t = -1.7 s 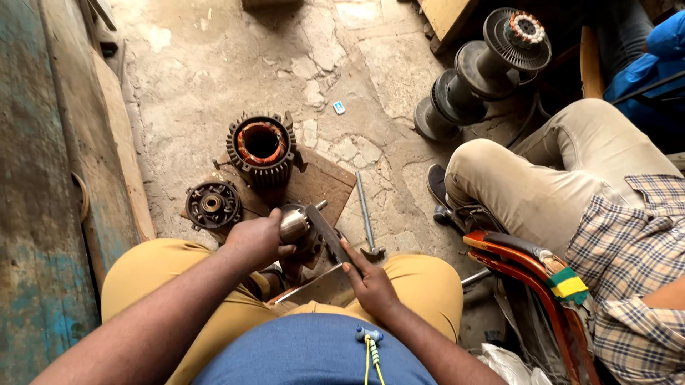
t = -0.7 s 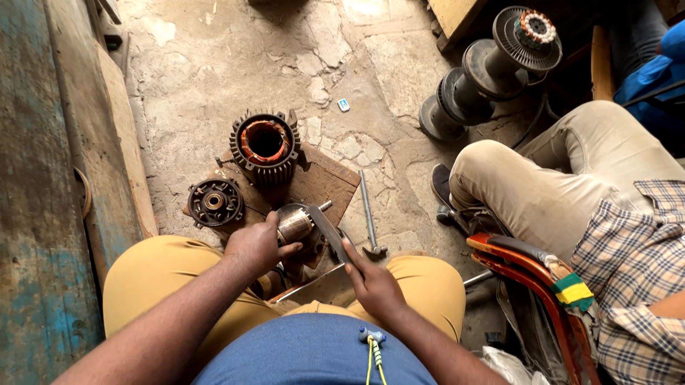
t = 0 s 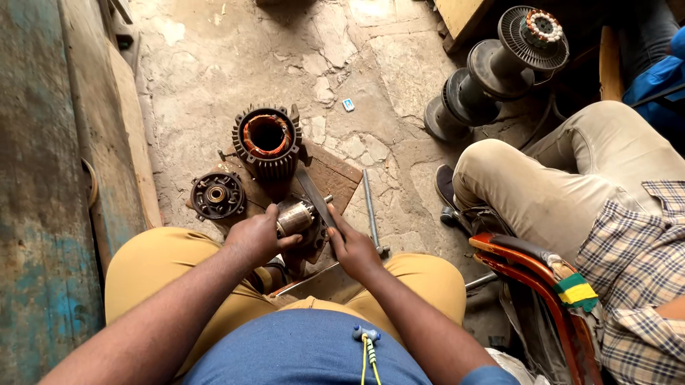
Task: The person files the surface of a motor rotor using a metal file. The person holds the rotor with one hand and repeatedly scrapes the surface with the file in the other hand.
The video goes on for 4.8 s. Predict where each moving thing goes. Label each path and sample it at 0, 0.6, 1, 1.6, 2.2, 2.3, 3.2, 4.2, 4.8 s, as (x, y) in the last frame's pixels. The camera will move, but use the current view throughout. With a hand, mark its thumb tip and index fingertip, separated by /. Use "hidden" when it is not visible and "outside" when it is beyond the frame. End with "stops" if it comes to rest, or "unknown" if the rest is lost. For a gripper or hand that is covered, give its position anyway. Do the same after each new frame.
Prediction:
steel motor rotor with shaft: (293, 219) (292, 219) (293, 222) (292, 220) (304, 225) (306, 225) (318, 239) (319, 231) (325, 227)
flat metal file: (317, 200) (317, 200) (321, 205) (344, 230) (349, 234) (353, 231) (336, 225) (335, 227) (344, 225)
left hand: (300, 240)/(272, 211) (298, 239)/(265, 217) (300, 242)/(266, 215) (300, 238)/(265, 214) (304, 250)/(291, 217) (307, 253)/(294, 216) (314, 268)/(304, 229) (311, 257)/(301, 219) (319, 257)/(309, 212)
right hand: (330, 233)/(332, 207) (329, 236)/(331, 209) (333, 239)/(335, 211) (355, 262)/(358, 239) (359, 260)/(360, 255) (360, 256)/(362, 248) (349, 247)/(351, 227) (349, 255)/(351, 231) (356, 250)/(359, 228)

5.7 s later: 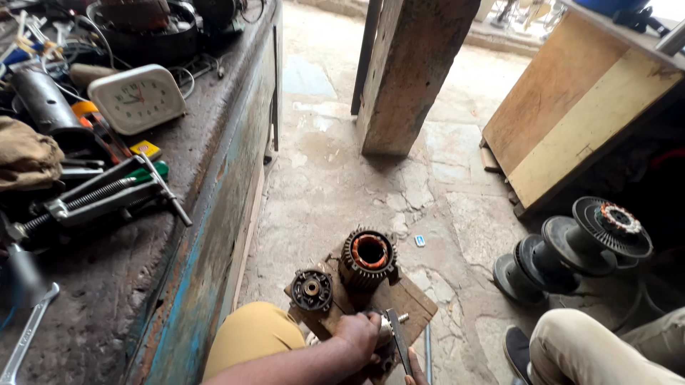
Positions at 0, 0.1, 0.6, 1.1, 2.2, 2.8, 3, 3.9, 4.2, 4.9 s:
steel motor rotor with shaft: (382, 328) (381, 324) (380, 327) (379, 323) (377, 324) (378, 327) (378, 327) (382, 323) (380, 327) (397, 332)
flat metal file: (399, 338) (400, 342) (399, 340) (392, 324) (389, 327) (403, 332) (404, 348) (431, 361) (426, 374) outside
left hand: (377, 363)/(367, 316) (375, 360)/(364, 312) (374, 362)/(364, 315) (369, 355)/(362, 312) (368, 357)/(357, 309) (368, 358)/(362, 312) (369, 359)/(361, 315) (376, 353)/(367, 306) (371, 361)/(369, 313) outside
right hand: (403, 366)/(411, 343) (401, 374)/(409, 351) (406, 369)/(415, 346) (397, 356)/(403, 327) (394, 352)/(403, 327) (401, 356)/(413, 328) (399, 355)/(411, 327) (393, 369)/(406, 343) (404, 378)/(416, 353) outside/(422, 377)

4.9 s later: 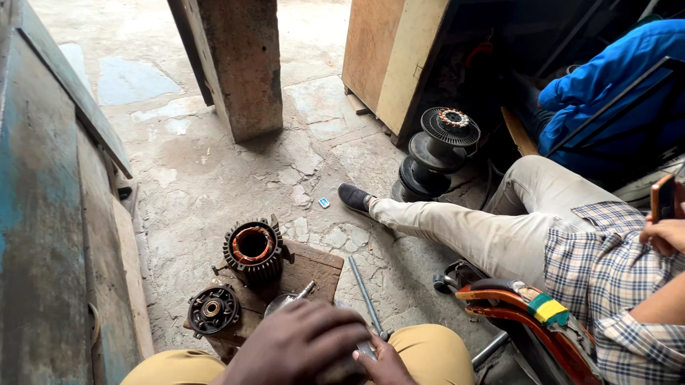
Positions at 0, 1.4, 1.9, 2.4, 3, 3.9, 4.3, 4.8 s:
flat metal file: (364, 346) (352, 331) (354, 328) (357, 326) (349, 322) (347, 312) stops
right hand: (358, 350)/(358, 326) (352, 355)/(358, 326) (353, 354)/(359, 325) (356, 351)/(361, 323) (350, 352)/(356, 322) (349, 341)/(356, 312) stops

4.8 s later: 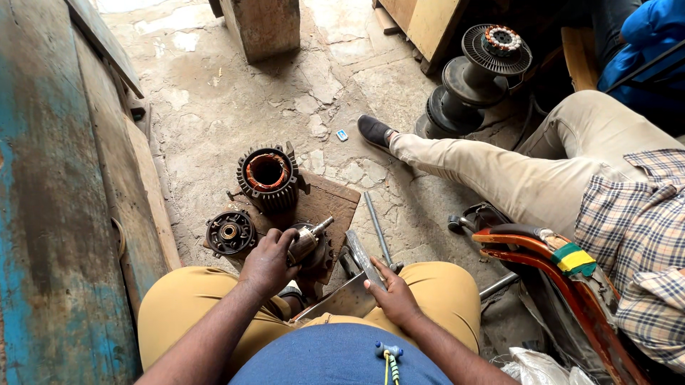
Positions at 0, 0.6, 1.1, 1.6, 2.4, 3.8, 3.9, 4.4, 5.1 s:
flat metal file: (364, 259) (361, 253) (340, 249) (323, 236) (320, 238) (313, 231) (320, 242) (318, 240) (310, 218)
left hand: (298, 269)/(296, 231) (305, 256)/(286, 234) (310, 257)/(281, 227) (302, 267)/(288, 219) (306, 264)/(286, 220) stops
right hand: (365, 285)/(370, 258) (365, 281)/(369, 253) (358, 277)/(353, 253) (336, 263)/(332, 236) (333, 268)/(329, 241) (327, 260)/(323, 233) (333, 271)/(330, 243) (329, 270)/(327, 244) (322, 248)/(321, 222)

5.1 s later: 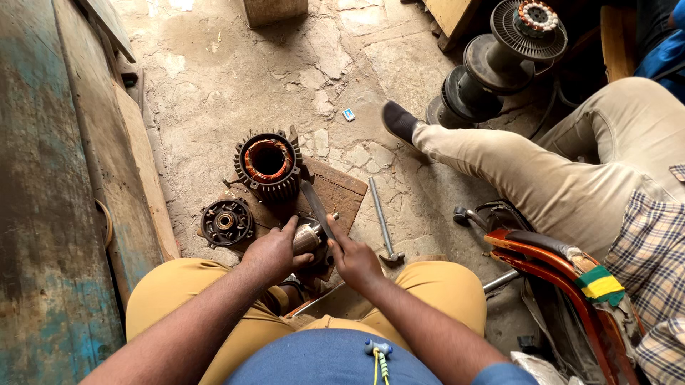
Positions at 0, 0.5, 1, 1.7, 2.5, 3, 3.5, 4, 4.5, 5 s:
flat metal file: (319, 212) (318, 209) (317, 213) (326, 234) (318, 214) (319, 215) (323, 221) (347, 249) (363, 246) (365, 245)
left hand: (310, 261)/(291, 216) (311, 260)/(291, 214) (310, 260)/(290, 215) (309, 260)/(292, 214) (309, 261)/(291, 215) (310, 262)/(292, 217) (310, 259)/(293, 214) (309, 255)/(291, 212) (311, 262)/(284, 206) (303, 260)/(281, 227)
right hand: (330, 245)/(331, 217) (329, 243)/(330, 214) (332, 246)/(331, 221) (337, 265)/(334, 235) (329, 238)/(325, 214) (332, 238)/(327, 215) (337, 249)/(335, 223) (359, 278)/(356, 250) (363, 270)/(371, 245) (364, 267)/(374, 245)

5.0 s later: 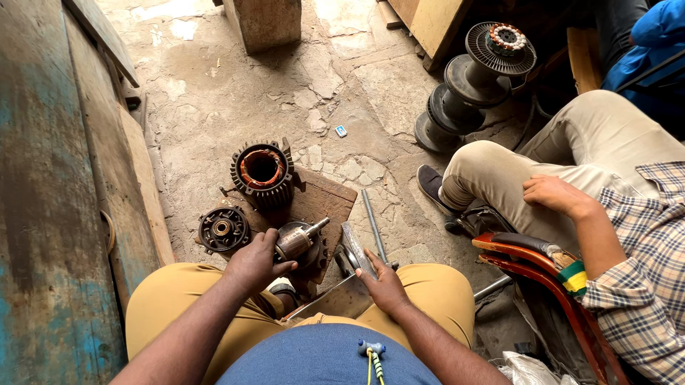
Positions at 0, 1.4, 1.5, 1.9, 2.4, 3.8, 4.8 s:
flat metal file: (358, 250) (316, 229) (314, 228) (313, 227) (312, 225) (323, 245) (316, 231)
right hand: (357, 272)/(366, 250) (328, 258)/(327, 230) (327, 259)/(326, 230) (326, 255)/(325, 225) (324, 253)/(323, 226) (336, 274)/(333, 244) (327, 261)/(328, 231)

